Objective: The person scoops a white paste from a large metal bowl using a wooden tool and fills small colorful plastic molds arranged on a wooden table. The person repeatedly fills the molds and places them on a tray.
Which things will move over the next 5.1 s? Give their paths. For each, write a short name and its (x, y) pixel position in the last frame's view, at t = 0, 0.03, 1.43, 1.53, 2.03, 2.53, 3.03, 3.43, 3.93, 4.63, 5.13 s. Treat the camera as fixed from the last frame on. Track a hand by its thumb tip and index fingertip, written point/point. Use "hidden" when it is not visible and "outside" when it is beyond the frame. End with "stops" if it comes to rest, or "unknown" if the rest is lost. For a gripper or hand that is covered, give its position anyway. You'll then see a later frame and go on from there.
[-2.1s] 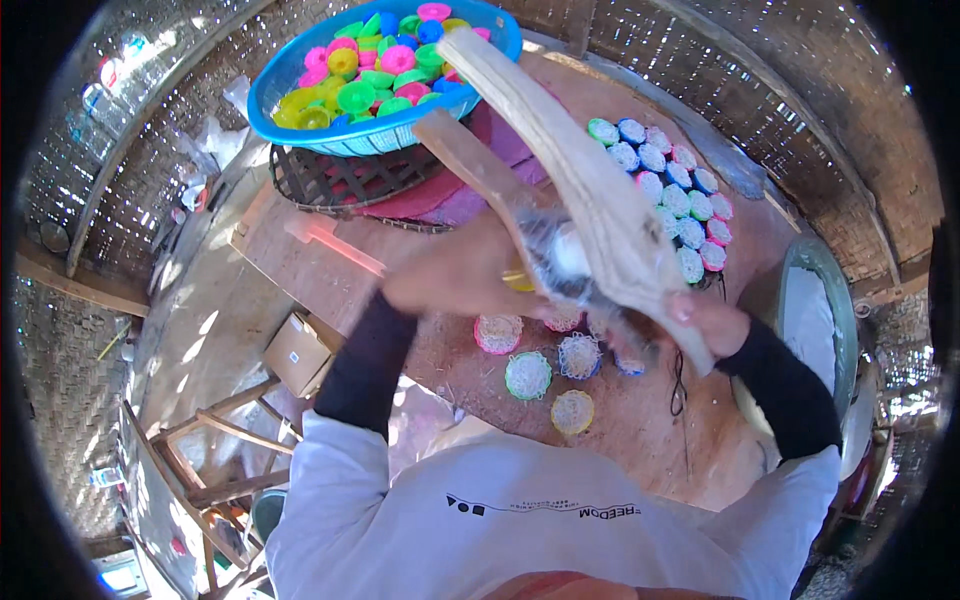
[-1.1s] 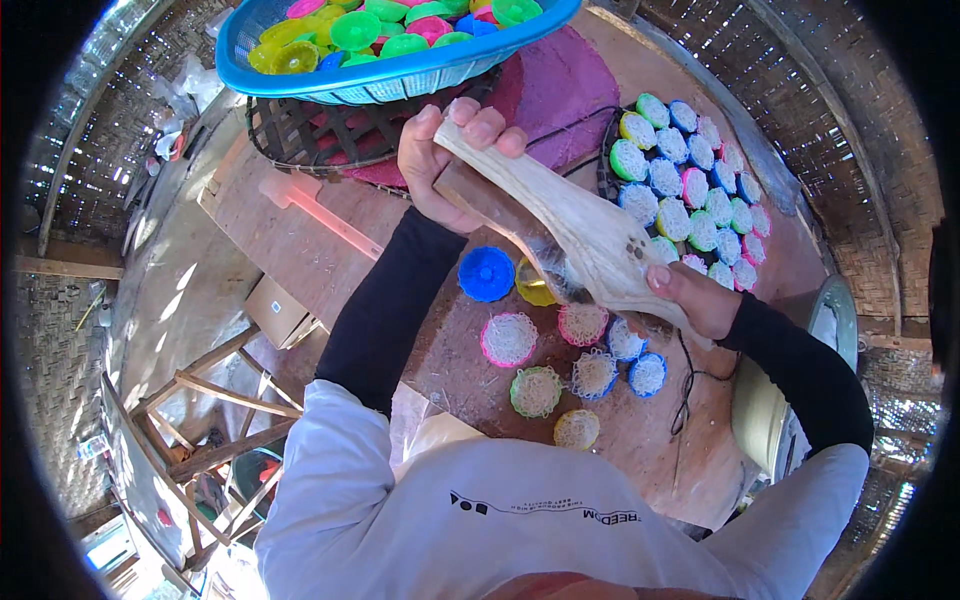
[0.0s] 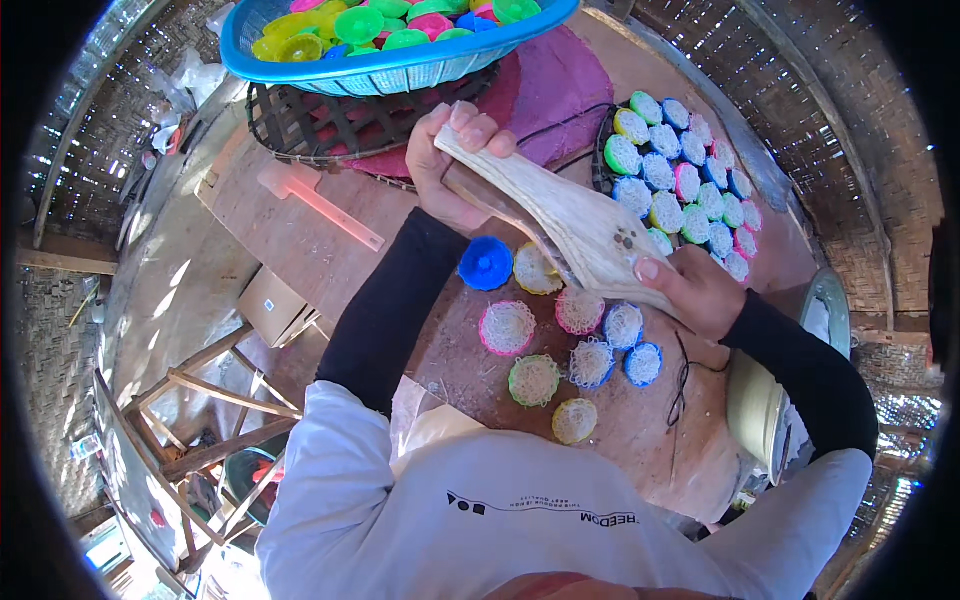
wooden press lever with white plunger: (570, 222) (569, 221) (635, 169) (631, 163) (532, 218) (467, 240) (477, 226) (479, 239) (496, 207) (544, 163) (571, 409)
wooden press base with brass cylinder: (543, 247) (542, 247) (597, 179) (594, 174) (479, 250) (436, 264) (437, 247) (439, 259) (448, 218) (500, 174) (465, 325)
left hand: (435, 112)/(446, 132) (435, 108)/(446, 129) (533, 288)/(527, 237) (524, 295)/(518, 235) (238, 88)/(308, 53) (308, 199)/(321, 201) (315, 187)/(330, 194) (302, 182)/(327, 196) (461, 233)/(474, 215) (461, 251)/(464, 213) (614, 341)/(628, 297)
right hand: (637, 267)/(663, 316) (637, 266)/(663, 312) (675, 240)/(655, 275) (676, 237)/(654, 274) (608, 234)/(592, 293) (546, 242)/(588, 292) (548, 239)/(608, 263) (549, 250)/(602, 277) (568, 247)/(588, 281) (618, 224)/(621, 270) (706, 324)/(735, 214)

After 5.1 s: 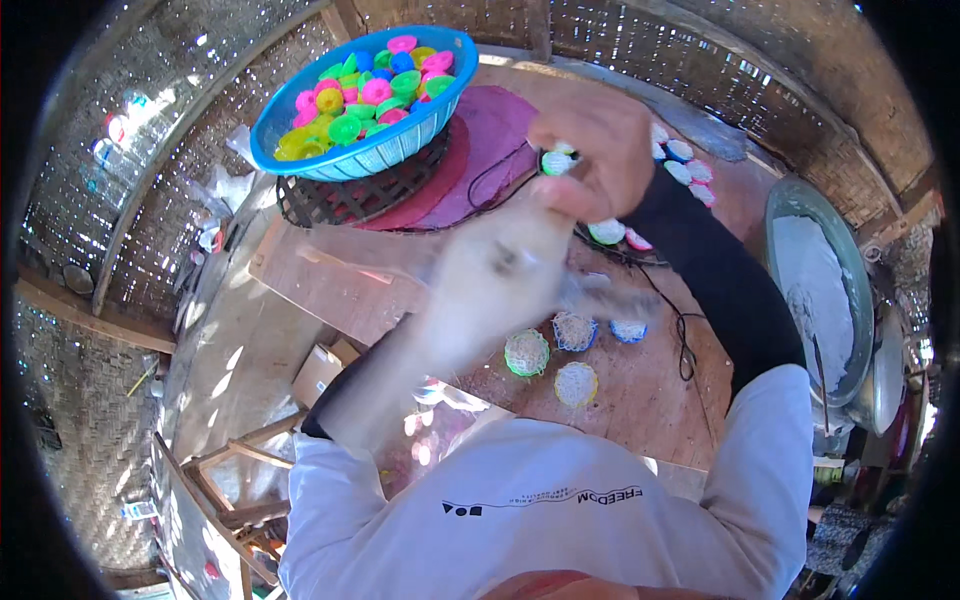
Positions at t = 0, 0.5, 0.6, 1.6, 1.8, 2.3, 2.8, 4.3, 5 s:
wooden press lever with white plunger: (480, 285) (690, 337) (851, 378) (709, 195) (682, 154) (646, 145) (568, 96) (535, 95) (591, 119)
wooden press base with brass cylinder: (427, 277) (554, 339) (512, 331) (710, 290) (706, 229) (682, 235) (612, 157) (597, 152) (627, 220)
long spatula with wooden handle: (819, 367) (819, 367) (821, 363) (832, 343) (838, 294) (771, 269) (715, 268) (665, 260) (709, 294)
left hand: (535, 266)/(539, 236) (545, 367)/(553, 329) (524, 381)/(546, 327) (715, 266)/(723, 205) (709, 226)/(716, 178) (664, 188)/(646, 150) (649, 170)/(638, 122) (628, 169)/(614, 136) (633, 148)/(611, 117)
right hand: (531, 194)/(535, 134) (665, 359)/(686, 285) (872, 335)/(888, 287) (855, 373)/(851, 366) (867, 359)/(866, 332) (795, 332)/(799, 284) (767, 358)/(782, 312) (696, 339)/(701, 301) (751, 342)/(721, 338)

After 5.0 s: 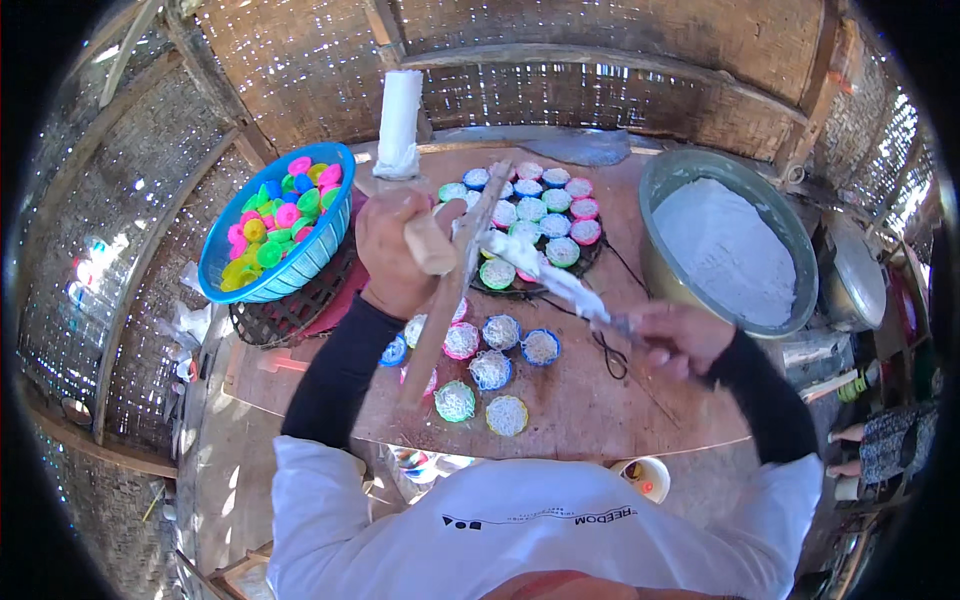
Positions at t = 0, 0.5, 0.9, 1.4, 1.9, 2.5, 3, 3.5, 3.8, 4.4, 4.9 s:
wooden press lever with white plunger: (405, 202) (436, 220) (382, 173) (365, 188) (484, 311) (537, 233) (455, 236) (406, 265) (342, 271) (359, 294) (349, 311)
wooden press base with brass cylinder: (462, 267) (495, 289) (423, 219) (419, 205) (365, 260) (399, 315) (409, 363) (393, 326) (342, 320) (360, 330) (348, 339)
long spatula with wooden handle: (578, 295) (557, 294) (553, 292) (547, 310) (736, 294) stops
left hand: (449, 208)/(417, 195) (484, 243)/(472, 231) (443, 210)/(415, 182) (431, 213)/(409, 187) (391, 273)/(403, 240) (422, 325)/(393, 283) (459, 379)/(434, 337) (417, 347)/(404, 308) (211, 296)/(244, 230) (273, 296)/(284, 287) (270, 306)/(280, 298)
right hand: (630, 320)/(604, 328) (602, 309)/(583, 301) (637, 341)/(620, 297) (630, 354)/(616, 329) (580, 268)/(486, 307) (536, 310)/(542, 262) (485, 388)/(489, 246) (456, 325)/(461, 312) (426, 270)/(440, 296) (415, 287)/(445, 315) (395, 301)/(438, 329)

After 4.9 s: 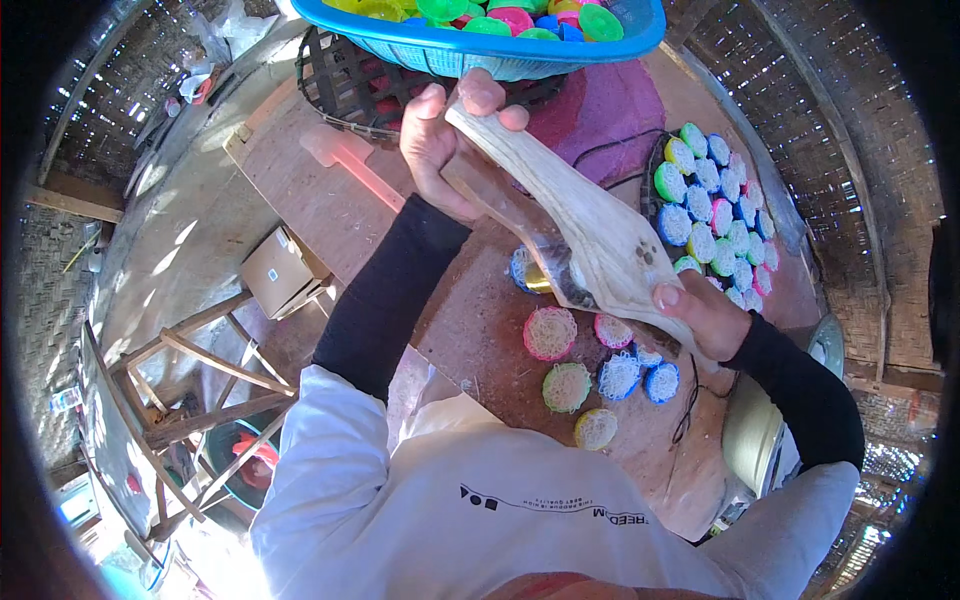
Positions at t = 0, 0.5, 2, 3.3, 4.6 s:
wooden press lever with white plunger: (588, 228) (573, 233) (670, 178) (314, 223) (458, 162)
wooden press base with brass cylinder: (552, 267) (542, 268) (628, 190) (342, 273) (434, 213)
small blue plastic mold: (526, 270) (526, 270) (526, 270) (675, 185) (696, 198)
left hand: (435, 89)/(467, 91) (419, 94)/(441, 101) (499, 278)/(490, 219) (358, 271)/(354, 250) (456, 233)/(452, 216)
right hand: (662, 285)/(641, 326) (645, 292)/(642, 327) (703, 263)/(675, 293) (658, 203)/(689, 141) (628, 295)/(615, 245)

